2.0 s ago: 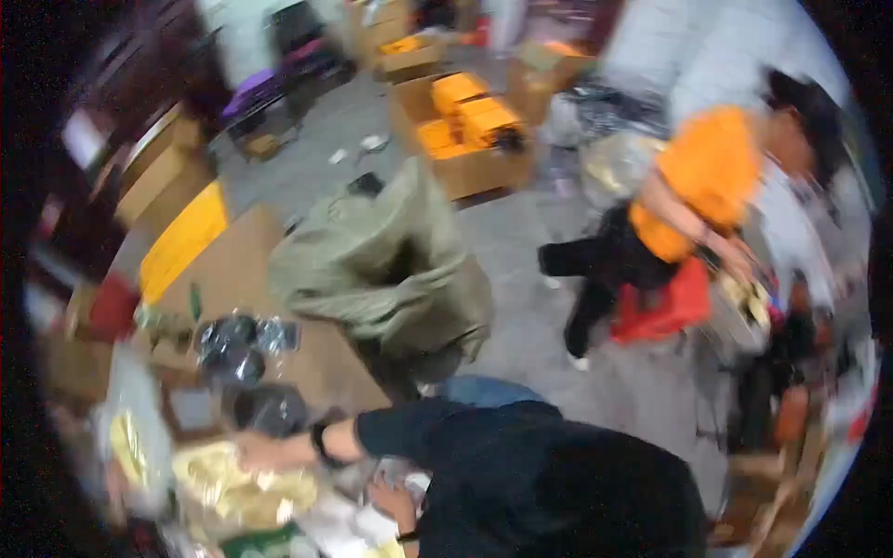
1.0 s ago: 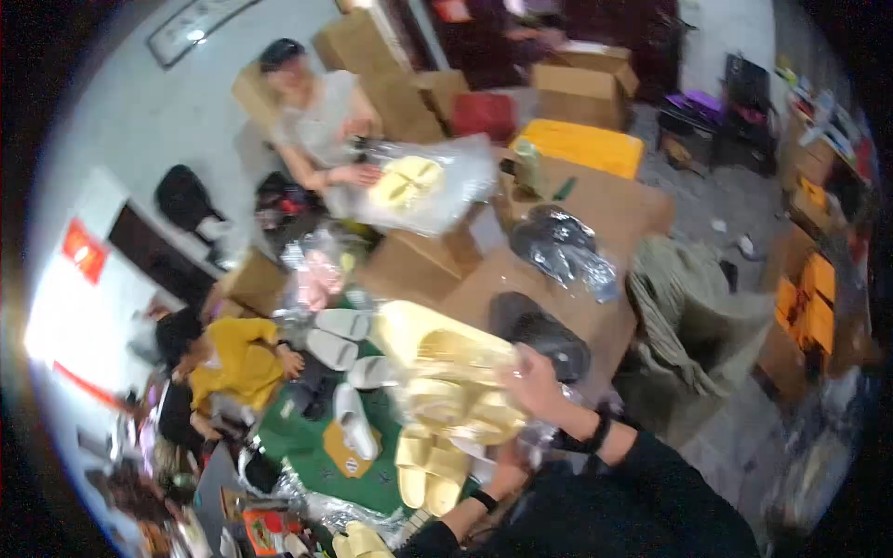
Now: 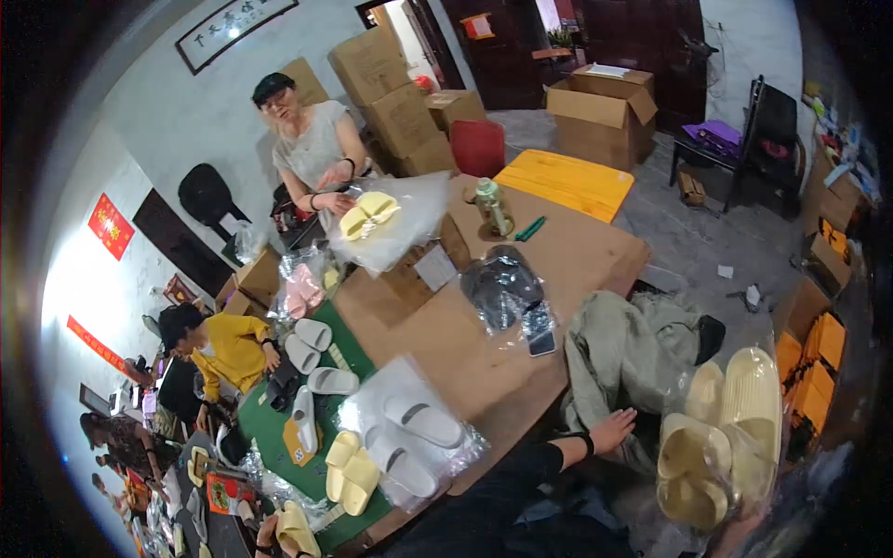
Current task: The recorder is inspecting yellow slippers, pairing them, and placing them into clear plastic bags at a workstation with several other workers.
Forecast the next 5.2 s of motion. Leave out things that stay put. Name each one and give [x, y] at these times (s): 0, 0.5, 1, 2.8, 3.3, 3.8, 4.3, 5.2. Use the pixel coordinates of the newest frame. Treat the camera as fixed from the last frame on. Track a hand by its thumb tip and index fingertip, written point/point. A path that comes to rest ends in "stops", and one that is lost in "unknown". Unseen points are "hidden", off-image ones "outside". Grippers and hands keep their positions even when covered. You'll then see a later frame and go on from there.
bundle of bagged yellow and dark slippers: [720, 435] [704, 454] [590, 447] hidden hidden hidden hidden hidden
bagged black slippers: [501, 290] [501, 290] [501, 290] [497, 283] [576, 358] [630, 413] hidden hidden
green woven sack: [628, 363] [629, 365] [669, 360] [612, 354] [619, 383] [631, 384] [636, 384] [561, 395]
left hand: [619, 438]/[632, 422] [578, 458]/[587, 447] [552, 466]/[559, 457] [556, 477]/[566, 473] [549, 470]/[557, 469] [556, 475]/[568, 470] [550, 468]/[557, 464] [434, 476]/[418, 456]
right hand: [743, 493]/[754, 490] [731, 511]/[732, 513] [640, 480]/[644, 463] [485, 324]/[488, 306] [664, 330]/[673, 296] [642, 424]/[653, 401] [591, 467]/[597, 448] [468, 450]/[463, 439]

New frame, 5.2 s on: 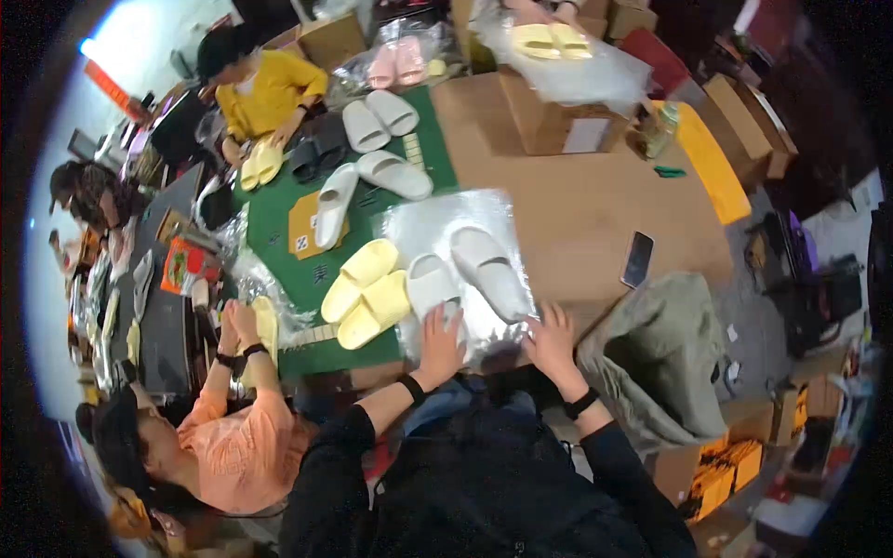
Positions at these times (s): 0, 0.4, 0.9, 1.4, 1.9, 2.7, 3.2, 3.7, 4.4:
pair of light grey slippers: [465, 282] [459, 287] [462, 283] [504, 292] [513, 288] [536, 351] [533, 307] [513, 258] [515, 239]
pair of yellow slippers: [367, 293] [359, 296] [364, 295] [356, 275] [332, 230] stops
clear plastic bag: hidden hidden hidden hidden [450, 274] [454, 269] [454, 258] [475, 243] [507, 244]
left hand: [464, 345]/[461, 315] [386, 318]/[357, 292] [379, 317]/[369, 289] [359, 279]/[355, 273] [433, 303]/[428, 289] [450, 317]/[447, 292] [467, 299]/[460, 277] [512, 320]/[521, 288] [503, 335]/[485, 293]
right hand: [524, 338]/[524, 322] [450, 309]/[455, 300] [466, 299]/[475, 298] [512, 307]/[520, 305] [522, 300]/[528, 301] [548, 346]/[532, 342] [542, 306]/[545, 307] [517, 289]/[520, 275] [520, 251]/[531, 241]

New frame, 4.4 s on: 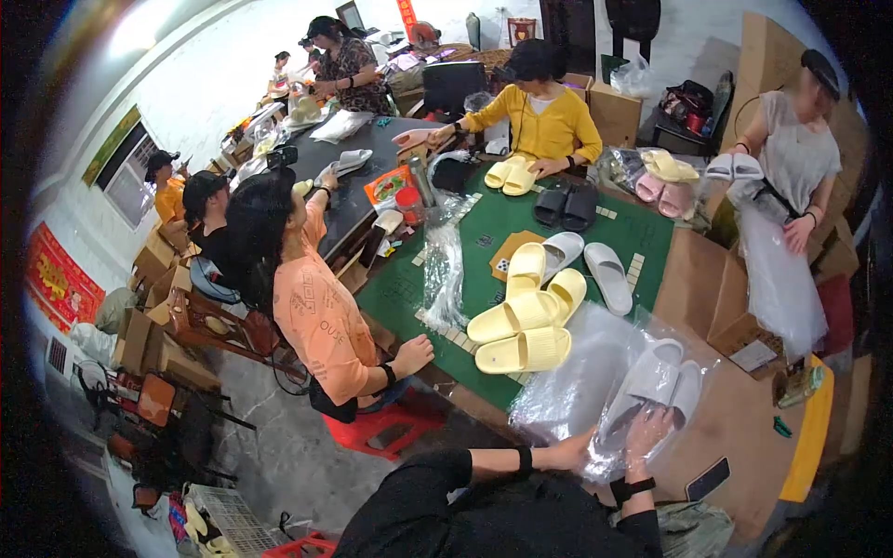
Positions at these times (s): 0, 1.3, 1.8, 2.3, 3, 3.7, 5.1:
pair of light grey slippers: [653, 398] [615, 393] [612, 397] [608, 394] [620, 393] [628, 401] [619, 407]
clear plastic bag: [649, 398] [612, 392] [609, 395] [606, 395] [618, 394] [626, 406] [620, 408]
left hand: [586, 458]/[605, 419] [572, 435]/[582, 435] [568, 425]/[571, 437] [561, 417]/[568, 411] [569, 430]/[586, 408] [573, 418]/[583, 406] [575, 408]/[574, 411]
right hand: [650, 409]/[662, 408] [582, 454]/[590, 422] [588, 450]/[587, 444] [610, 456]/[613, 446] [652, 435]/[651, 439] [679, 430]/[677, 433] [656, 427]/[655, 433]

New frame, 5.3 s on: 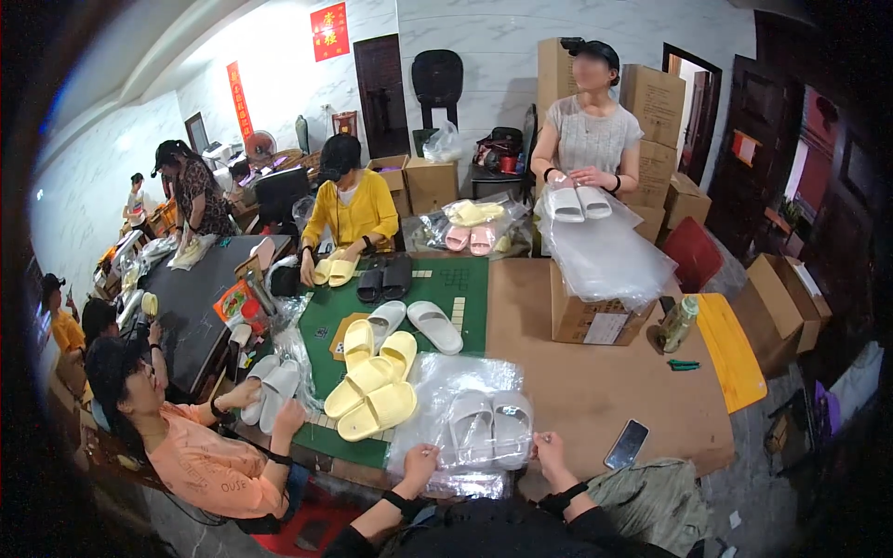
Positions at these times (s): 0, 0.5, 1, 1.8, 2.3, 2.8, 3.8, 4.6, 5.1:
pair of light grey slippers: [490, 428] [492, 428] [490, 434] [483, 440] [483, 444] [482, 447] [488, 438] [484, 441] [479, 430]
clear plastic bag: [488, 428] [490, 428] [488, 433] [482, 439] [482, 444] [481, 447] [488, 441] [484, 444] [478, 433]
left hand: [439, 448]/[439, 450] [437, 447]/[439, 451] [435, 446]/[438, 454] [431, 455]/[431, 460] [430, 458]/[428, 462] [433, 455]/[430, 458] [458, 474]/[456, 461] [465, 473]/[458, 459] [451, 488]/[457, 465]
right hand: [536, 433]/[538, 438] [536, 436]/[536, 442] [536, 436]/[537, 442] [517, 450]/[526, 464] [514, 449]/[522, 469] [506, 467]/[512, 472] [519, 460]/[516, 456] [512, 455]/[510, 452] [507, 460]/[506, 455]

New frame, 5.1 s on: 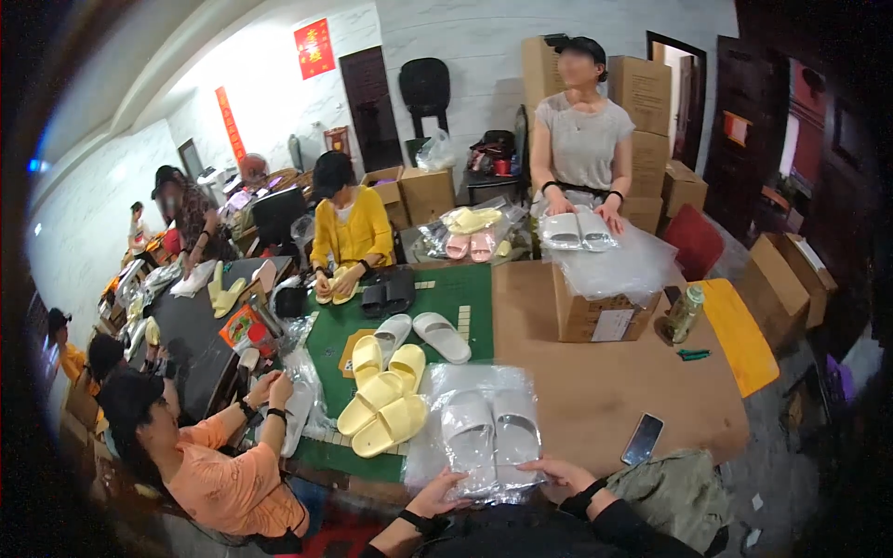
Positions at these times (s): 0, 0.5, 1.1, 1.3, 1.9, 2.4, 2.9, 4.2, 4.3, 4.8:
pair of light grey slippers: [491, 438] [483, 422] [484, 424] [486, 424] [483, 432] [520, 427] [576, 368] [572, 383] stops
clear plastic bag: [491, 441] [482, 425] [484, 427] [486, 428] [483, 435] [518, 430] [573, 372] [573, 394] stops
left hand: [468, 497]/[472, 474] [459, 472]/[461, 452] [465, 470]/[467, 461] [468, 484]/[471, 462] [472, 480]/[480, 470] [444, 463]/[455, 463] [413, 470]/[421, 468] [387, 430]/[388, 417] [389, 430]/[392, 419] [391, 419]/[390, 423]
right hand: [522, 465]/[520, 460] [515, 454]/[511, 438] [520, 454]/[515, 443] [524, 457]/[518, 438] [520, 459]/[514, 448] [548, 446]/[543, 442] [594, 397]/[596, 385] [468, 492]/[471, 480] stops

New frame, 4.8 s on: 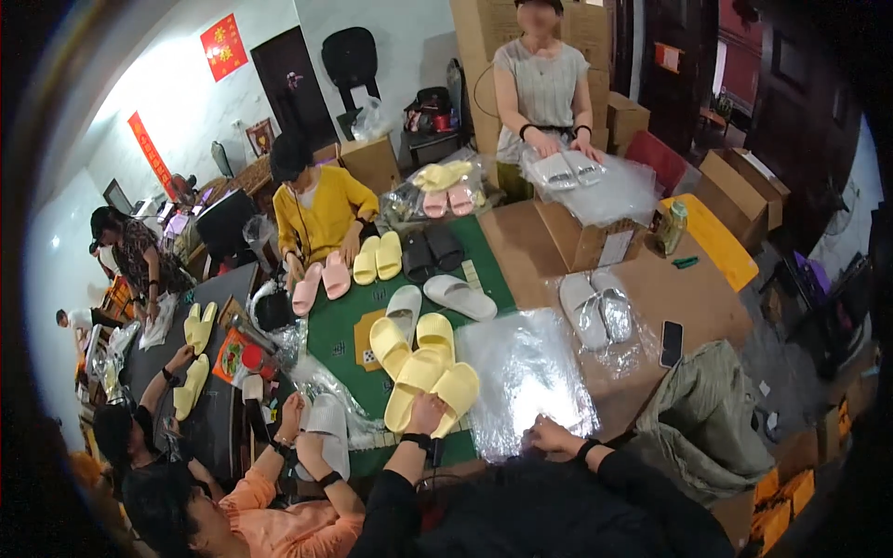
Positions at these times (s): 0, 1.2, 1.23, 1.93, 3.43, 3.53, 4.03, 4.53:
pair of yellow slippers: [431, 393] [537, 383] [538, 383] [533, 380] [610, 401] [616, 397] [631, 390] [625, 389]
left hand: [442, 393]/[442, 398] [535, 428]/[534, 419] [531, 431]/[527, 426] [516, 455]/[517, 440] [530, 428]/[529, 418] [529, 418]/[528, 412] [562, 403]/[529, 402] [544, 422]/[538, 405]
right hand: [535, 441]/[532, 431] [570, 392]/[568, 387] [566, 395]/[564, 388] [523, 388]/[528, 377] [620, 390]/[616, 392] [625, 387]/[621, 391] [638, 380]/[637, 386] [631, 377]/[626, 385]

